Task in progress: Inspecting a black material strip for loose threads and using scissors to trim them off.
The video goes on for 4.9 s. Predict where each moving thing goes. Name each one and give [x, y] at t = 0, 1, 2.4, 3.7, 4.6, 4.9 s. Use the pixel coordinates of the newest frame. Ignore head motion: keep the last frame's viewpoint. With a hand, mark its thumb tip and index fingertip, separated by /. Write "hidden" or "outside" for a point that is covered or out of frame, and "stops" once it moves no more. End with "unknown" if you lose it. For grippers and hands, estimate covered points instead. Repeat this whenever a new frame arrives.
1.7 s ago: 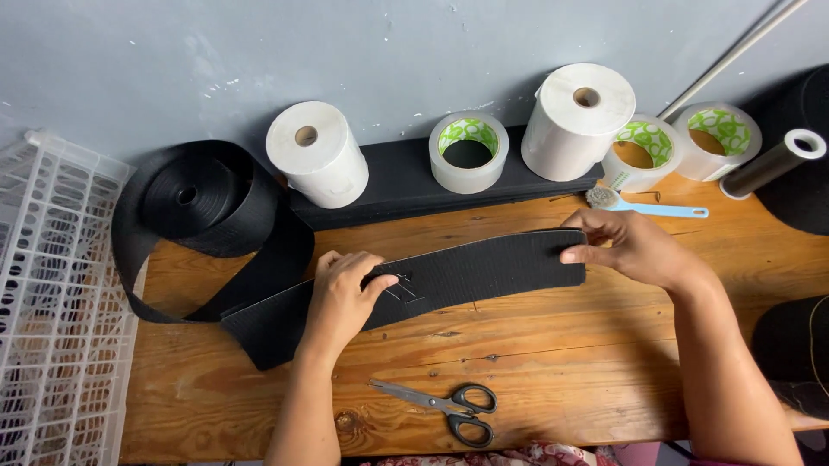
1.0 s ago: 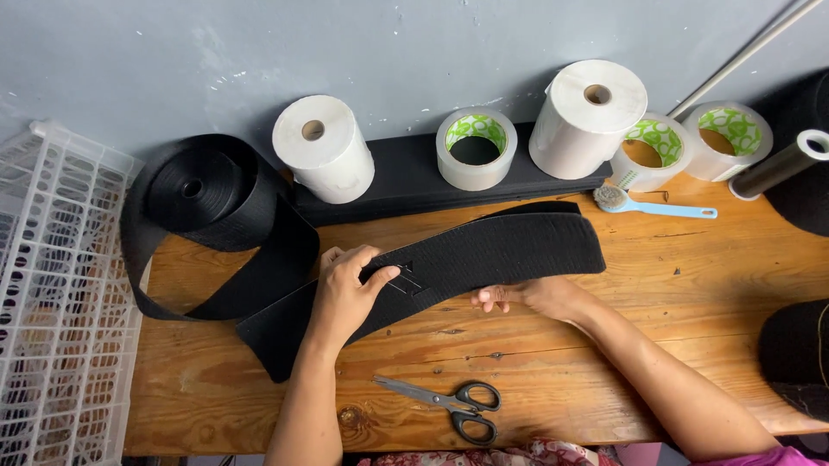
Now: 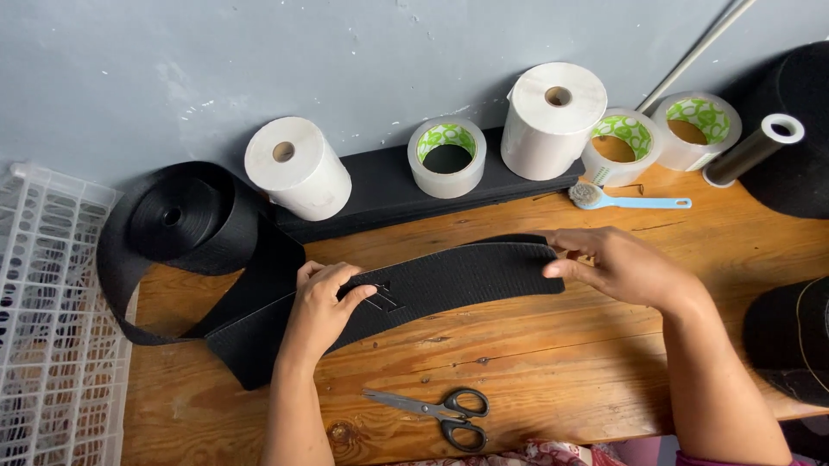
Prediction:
black fabric strip with stitched patch: [383, 293] [373, 295] [368, 300] [368, 300] [369, 301] [384, 315]
left hand: [374, 291]/[362, 276] [371, 283]/[363, 269] [366, 284]/[356, 281] [365, 284]/[355, 283] [366, 284]/[355, 284] [404, 283]/[402, 256]
right hand: [547, 271]/[540, 255] [535, 258]/[538, 268] [528, 258]/[531, 274] [525, 262]/[533, 277] [526, 261]/[531, 278] [528, 261]/[541, 280]

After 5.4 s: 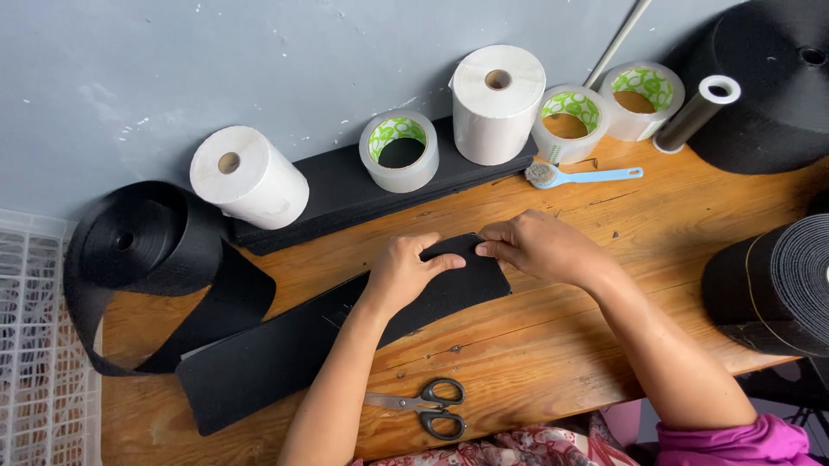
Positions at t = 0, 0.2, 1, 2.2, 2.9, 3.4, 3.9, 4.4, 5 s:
black fabric strip with stitched patch: [339, 328] [336, 324] [323, 321] stops
black-handled scissors: [417, 405] [417, 405] [417, 405] [431, 366] [535, 266] [498, 297] [498, 293] stops
left hand: [466, 252]/[429, 265] [460, 251]/[424, 263] [445, 272]/[438, 264] [434, 255]/[425, 251] [431, 239]/[420, 241] [434, 242]/[432, 226] [435, 240]/[431, 235] [436, 239]/[421, 247] [434, 238]/[432, 240]
right hand: [482, 244]/[496, 262] [489, 263]/[495, 266] [488, 303]/[494, 308] [455, 367]/[452, 338] [537, 309]/[512, 299] [491, 343]/[489, 336] [483, 333]/[492, 329] [480, 331]/[492, 324] [476, 332]/[488, 323]

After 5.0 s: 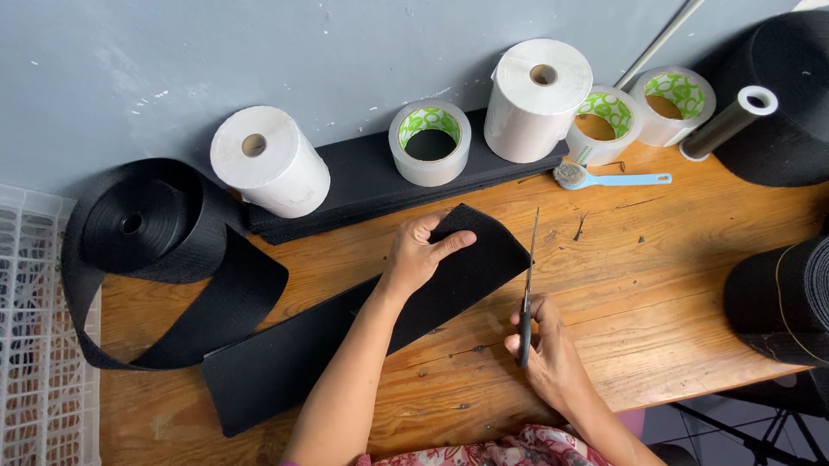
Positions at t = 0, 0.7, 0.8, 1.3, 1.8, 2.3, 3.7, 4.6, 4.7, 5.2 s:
left hand: [473, 235]/[468, 236] [474, 237]/[468, 236] [474, 238]/[471, 230] [475, 240]/[471, 226] [477, 242]/[467, 241] [477, 241]/[462, 245] [477, 238]/[455, 247] [477, 239]/[464, 244] [477, 241]/[467, 239] [478, 241]/[438, 251]
right hand: [508, 333]/[516, 323] [513, 337]/[515, 327] [512, 336]/[516, 327] [529, 345]/[509, 330] [530, 341]/[513, 328] [524, 340]/[525, 334] [522, 339]/[530, 327] [518, 340]/[531, 331] [521, 342]/[533, 333] [522, 343]/[533, 338]

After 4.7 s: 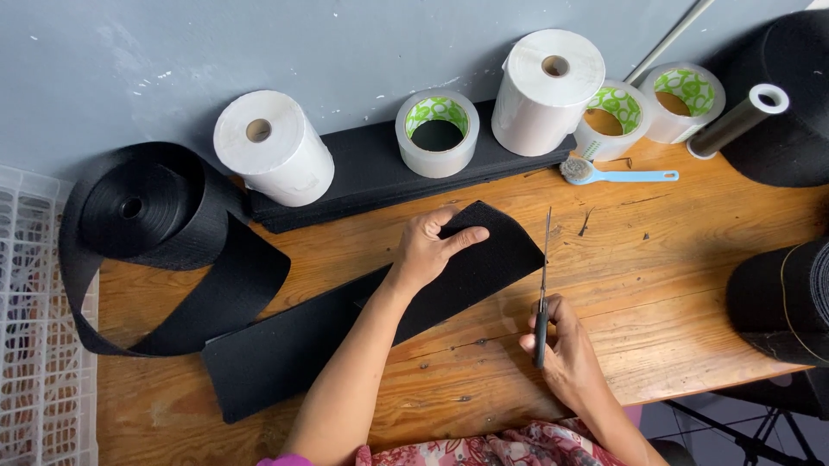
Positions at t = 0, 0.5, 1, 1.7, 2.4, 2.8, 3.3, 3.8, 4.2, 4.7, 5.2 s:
black fabric strip with stitched patch: [359, 304] [360, 304] [360, 306] [364, 314] [364, 312] [364, 311] [367, 314] [350, 322] [355, 322] [359, 310] [358, 307]
black-handled scissors: [543, 286] [544, 290] [549, 302] [559, 332] [555, 325] [565, 328] [587, 275] [558, 267] [563, 275] [610, 322] [582, 341]
left hand: [484, 233]/[473, 231] [485, 234]/[443, 243] [491, 240]/[468, 248] [508, 263]/[478, 261] [505, 256]/[461, 258] [504, 255]/[457, 253] [510, 266]/[465, 264] [462, 252]/[460, 249] [478, 261]/[475, 257] [516, 314]/[510, 302] [513, 327]/[506, 309]
right hand: [524, 336]/[536, 327] [526, 337]/[536, 333] [533, 350]/[544, 351] [555, 384]/[549, 387] [537, 370]/[552, 369] [550, 370]/[547, 372] [564, 316]/[564, 311] [531, 320]/[522, 314] [545, 327]/[550, 328] [611, 382]/[632, 371] [589, 399]/[620, 374]

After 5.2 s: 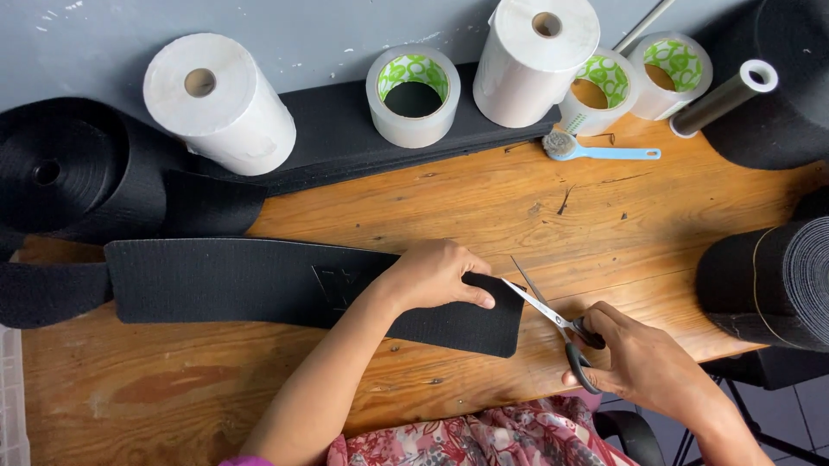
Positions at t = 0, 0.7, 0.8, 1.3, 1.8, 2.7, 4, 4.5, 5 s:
black-handled scissors: [558, 320] [544, 311] [543, 311] [545, 309] [546, 309] [546, 311] [548, 311] [553, 318] [567, 256]
left hand: [491, 307]/[485, 288] [491, 305]/[491, 277] [492, 304]/[492, 277] [492, 304]/[501, 277] [491, 303]/[499, 275] [493, 308]/[499, 277] [495, 306]/[505, 282] [494, 307]/[493, 285] [496, 308]/[490, 289]
right hand: [563, 377]/[594, 352] [542, 370]/[574, 341] [542, 369]/[572, 340] [543, 368]/[573, 340] [543, 368]/[579, 343] [539, 371]/[572, 339] [543, 372]/[573, 341] [554, 375]/[585, 352] [584, 289]/[616, 279]

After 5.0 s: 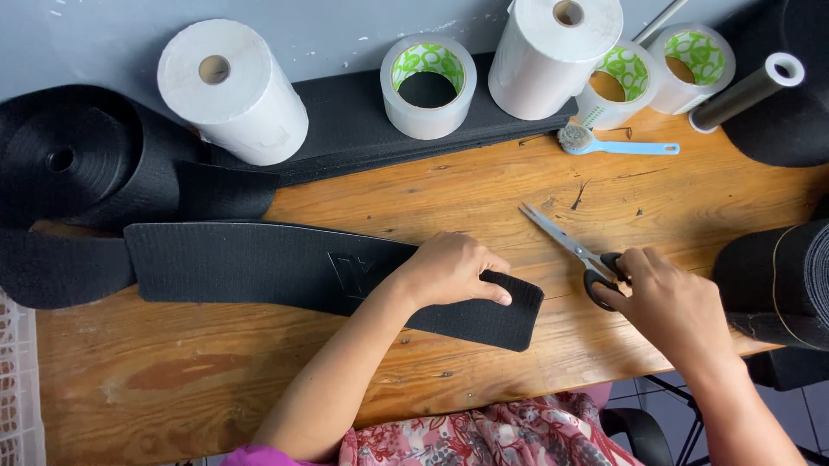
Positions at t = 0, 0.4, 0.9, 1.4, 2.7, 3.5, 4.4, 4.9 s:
black fabric strip with stitched patch: [343, 273] [343, 276] [351, 281] [358, 284] [337, 184] [239, 274] stops
black-handled scissors: [580, 252] [543, 224] stops
left hand: [508, 303]/[501, 284] [508, 295]/[490, 286] [515, 292]/[495, 280] [517, 268]/[512, 242] [324, 219]/[328, 207] [256, 287]/[273, 264] [258, 286]/[266, 283] [258, 288]/[271, 278]
right hand: [597, 286]/[630, 276] [563, 265]/[594, 227] [566, 264]/[576, 210] [535, 267]/[546, 280] [440, 295]/[429, 239] [451, 235]/[460, 251] [444, 235]/[472, 246] [444, 236]/[477, 244]

